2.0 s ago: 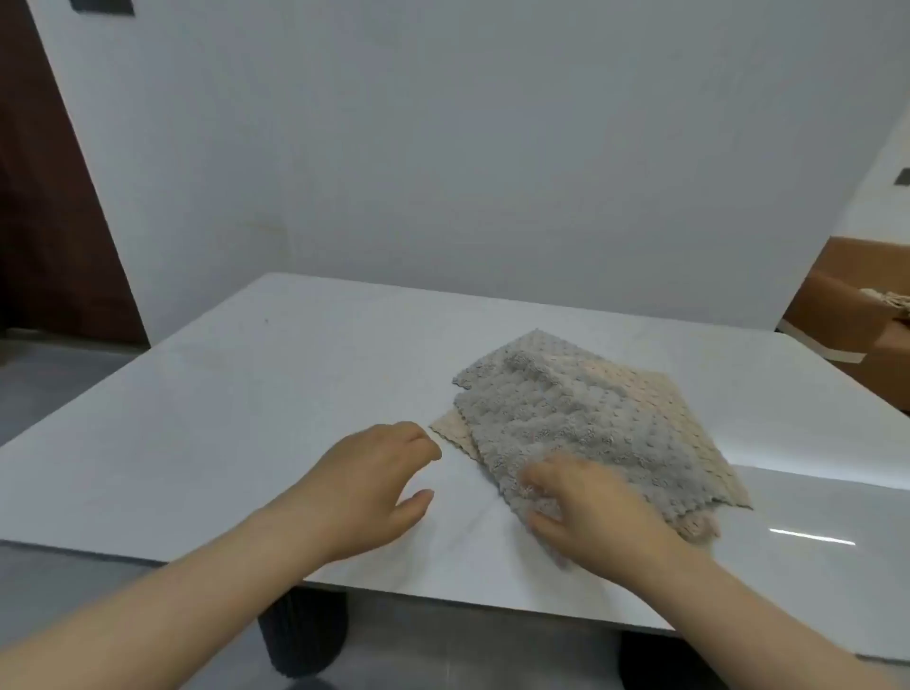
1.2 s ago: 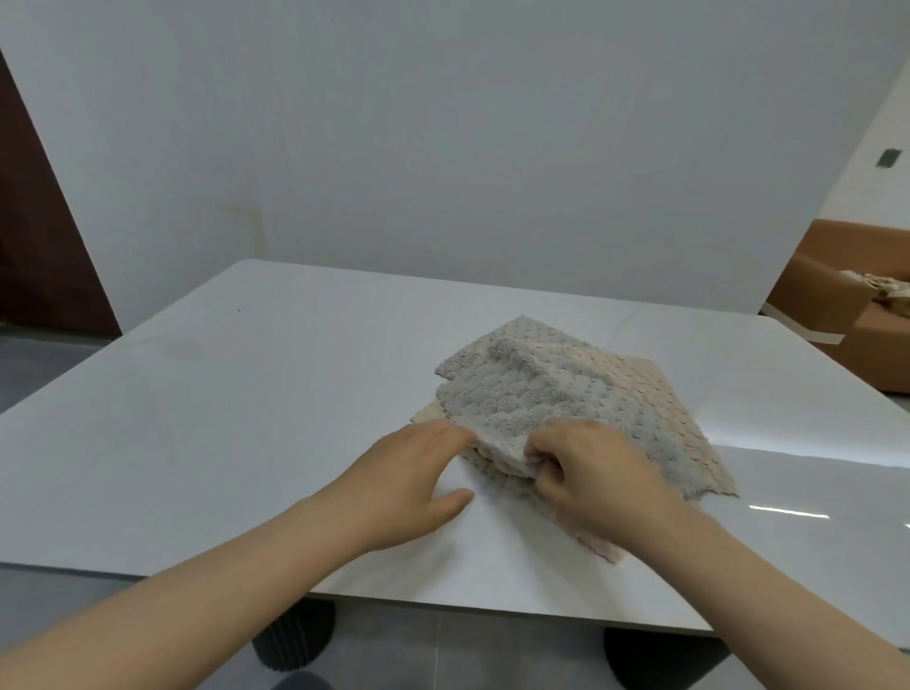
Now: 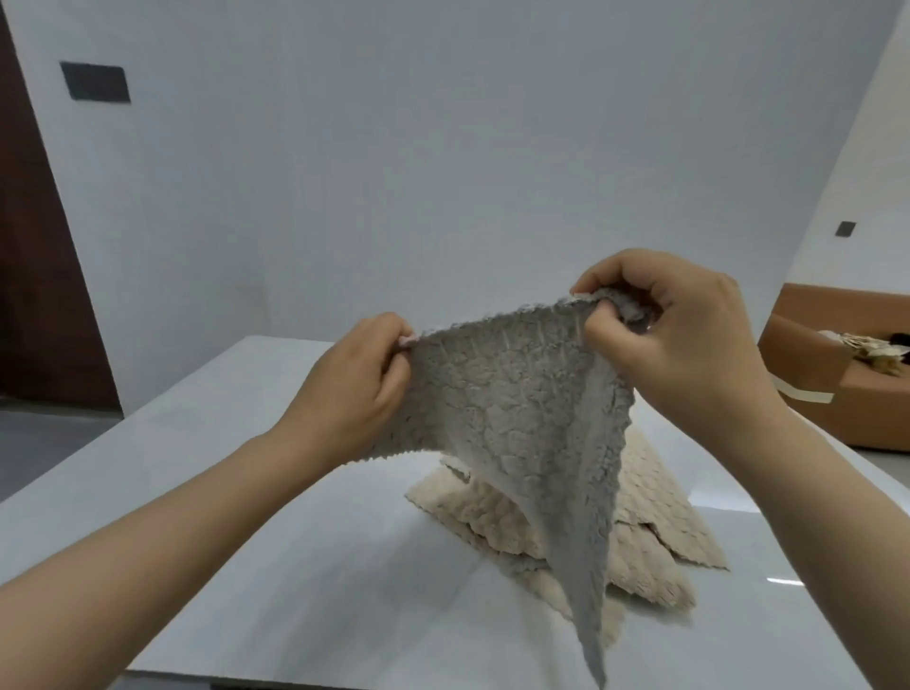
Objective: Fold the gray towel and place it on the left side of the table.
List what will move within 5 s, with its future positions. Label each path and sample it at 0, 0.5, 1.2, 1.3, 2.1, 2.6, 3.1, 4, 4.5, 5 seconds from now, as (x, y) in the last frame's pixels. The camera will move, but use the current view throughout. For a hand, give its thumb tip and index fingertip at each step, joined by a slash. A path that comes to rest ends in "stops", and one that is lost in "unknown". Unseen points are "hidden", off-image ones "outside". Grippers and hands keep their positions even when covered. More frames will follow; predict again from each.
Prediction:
gray textured towel: (519, 420) (472, 425) (473, 439) (485, 447) (452, 462) (453, 490) (451, 502) (423, 467) (406, 444) (419, 451)
left hand: (398, 346)/(404, 358) (380, 274)/(389, 274) (392, 273)/(380, 295) (399, 277)/(394, 300) (446, 311)/(447, 306) (460, 330)/(468, 339) (456, 341)/(467, 349) (404, 316)/(411, 317) (356, 312)/(363, 312) (354, 309)/(361, 309)
right hand: (603, 306)/(576, 303) (631, 286)/(608, 268) (610, 286)/(609, 323) (601, 286)/(599, 303) (523, 334)/(511, 339) (481, 334)/(486, 348) (469, 343)/(477, 359) (490, 371)/(497, 390) (506, 373)/(508, 383) (522, 363)/(515, 330)

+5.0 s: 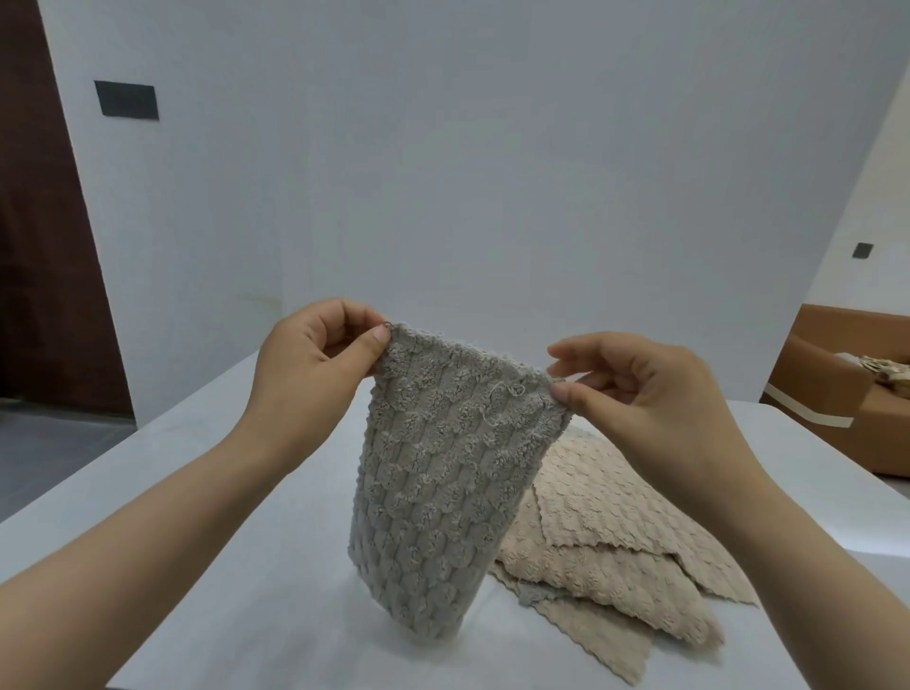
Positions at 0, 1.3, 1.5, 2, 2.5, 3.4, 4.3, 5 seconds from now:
gray textured towel: (444, 477) (473, 536) (489, 530) (506, 497) (518, 495) (485, 503) (470, 573) (461, 627)
left hand: (381, 330)/(390, 331) (472, 436)/(454, 442) (470, 459)/(460, 484) (456, 529)/(426, 555) (425, 558)/(361, 570) (336, 485)/(339, 501) (347, 498)/(340, 527) (434, 538)/(426, 554)
right hand: (552, 390)/(545, 356) (491, 372)/(499, 390) (503, 366)/(514, 382) (528, 359)/(541, 373) (556, 354)/(566, 369) (598, 406)/(600, 420) (593, 485)/(593, 503) (481, 551)/(493, 560)

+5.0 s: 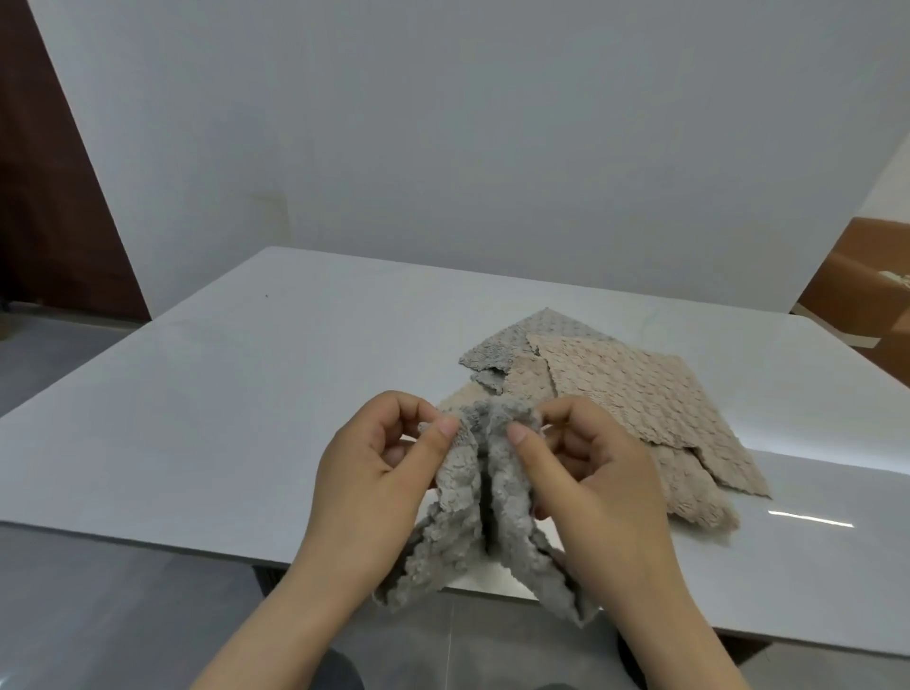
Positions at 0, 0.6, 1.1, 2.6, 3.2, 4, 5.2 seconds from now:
gray textured towel: (483, 498) (460, 532) (463, 549) (406, 504) (407, 511) (391, 511) (214, 335)
left hand: (455, 414)/(447, 431) (449, 454)/(455, 437) (448, 454)/(452, 447) (365, 418)/(365, 418) (351, 426)/(350, 421) (370, 492)/(373, 465) (177, 319)/(188, 312)
right hand: (506, 427)/(519, 436) (503, 445)/(501, 405) (473, 461)/(473, 446) (484, 484)/(507, 475) (463, 441)/(480, 422) (428, 504)/(419, 456) (233, 331)/(246, 311)

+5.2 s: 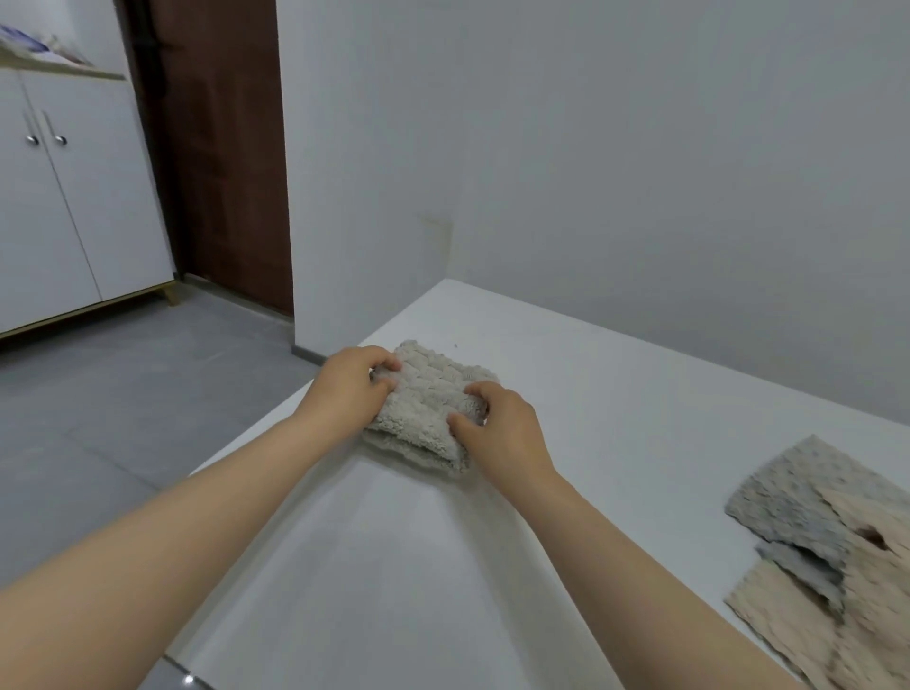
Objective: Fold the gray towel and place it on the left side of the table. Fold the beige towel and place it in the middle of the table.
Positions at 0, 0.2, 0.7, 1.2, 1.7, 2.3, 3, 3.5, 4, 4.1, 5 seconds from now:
gray textured towel: (427, 405) (426, 383) (428, 378) (430, 392) stops
beige textured towel: (882, 524) (882, 524) (882, 524) (882, 524) (882, 524) (882, 524) outside outside hidden hidden outside
left hand: (391, 376)/(400, 368) (392, 359)/(400, 352) (390, 348)/(398, 350) (396, 406)/(396, 384) (574, 510)/(582, 471) outside outside outside outside unknown
right hand: (456, 410)/(467, 381) (453, 388)/(464, 366) (447, 381)/(459, 361) (482, 418)/(488, 400) (687, 554)/(661, 524) outside outside outside outside outside outside

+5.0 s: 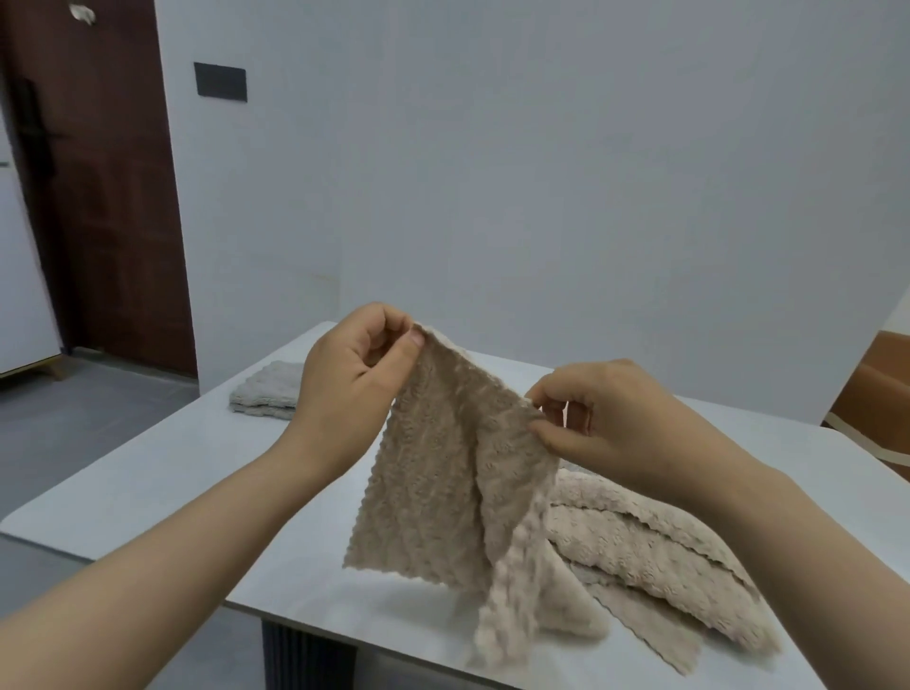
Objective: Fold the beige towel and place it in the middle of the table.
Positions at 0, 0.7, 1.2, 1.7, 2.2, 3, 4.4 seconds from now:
beige textured towel: (462, 484) (423, 522) (429, 501) (456, 465) (441, 447) (474, 449) (479, 526)
left hand: (418, 328)/(420, 347) (442, 305)/(444, 316) (492, 292)/(488, 309) (436, 255)/(434, 274) (386, 264)/(384, 284) (421, 276)/(427, 295) (492, 362)/(497, 369)
right hand: (531, 419)/(525, 426) (429, 453)/(445, 437) (461, 408)/(492, 438) (508, 464)/(553, 478) (576, 409)/(577, 424) (601, 321)/(591, 330) (518, 385)/(520, 381)

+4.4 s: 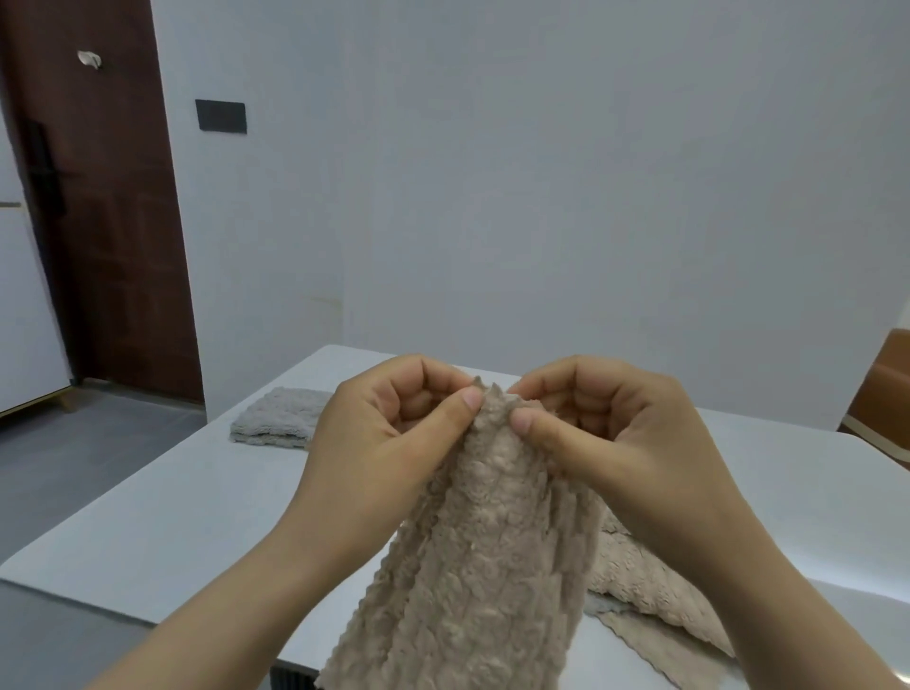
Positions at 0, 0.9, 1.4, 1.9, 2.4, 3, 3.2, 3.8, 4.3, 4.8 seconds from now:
beige textured towel: (483, 555) (470, 560) (451, 529) (441, 518) (445, 511) (464, 566) (485, 569) (526, 555) (549, 541) (546, 546)
left hand: (480, 393)/(486, 401) (492, 405)/(508, 402) (437, 366)/(450, 376) (396, 355)/(411, 362) (393, 362)/(407, 369) (482, 396)/(495, 405) (491, 414)/(495, 412) (511, 510)/(495, 503) (495, 576)/(430, 591) (446, 601)/(387, 623)
right hand: (508, 416)/(509, 414) (497, 414)/(500, 417) (526, 423)/(528, 434) (556, 427)/(548, 438) (559, 439)/(560, 421) (496, 415)/(491, 426) (502, 423)/(503, 441) (556, 393)/(557, 409) (608, 376)/(604, 387) (633, 384)/(628, 398)

